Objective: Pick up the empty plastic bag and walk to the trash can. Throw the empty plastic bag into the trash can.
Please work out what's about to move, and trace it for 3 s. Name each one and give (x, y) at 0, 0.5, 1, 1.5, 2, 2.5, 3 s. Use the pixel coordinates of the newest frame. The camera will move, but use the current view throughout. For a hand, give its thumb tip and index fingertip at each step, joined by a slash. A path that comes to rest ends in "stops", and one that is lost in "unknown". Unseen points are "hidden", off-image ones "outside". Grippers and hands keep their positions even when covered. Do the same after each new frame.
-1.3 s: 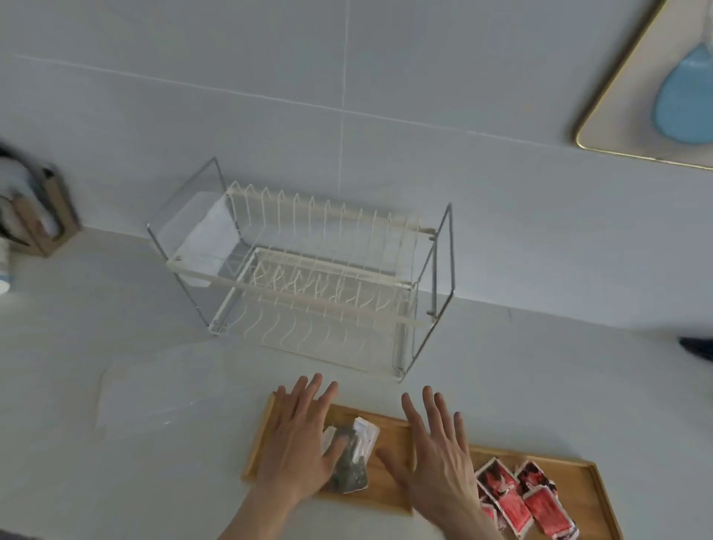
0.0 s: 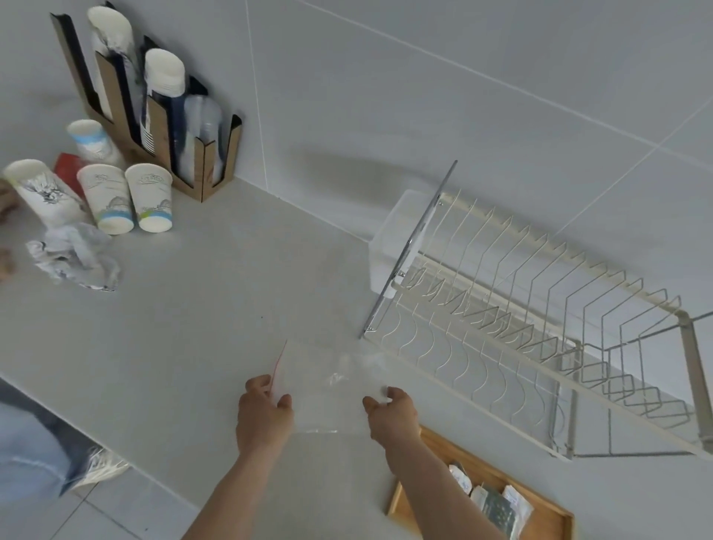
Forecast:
clear plastic zip bag: (330, 386) (411, 410) (573, 517) outside outside outside outside
left hand: (286, 399)/(270, 385) (352, 407)/(349, 381) (470, 468)/(478, 441) outside outside outside outside
right hand: (366, 399)/(381, 391) (446, 437)/(449, 418) (582, 534)/(597, 522) outside outside outside outside

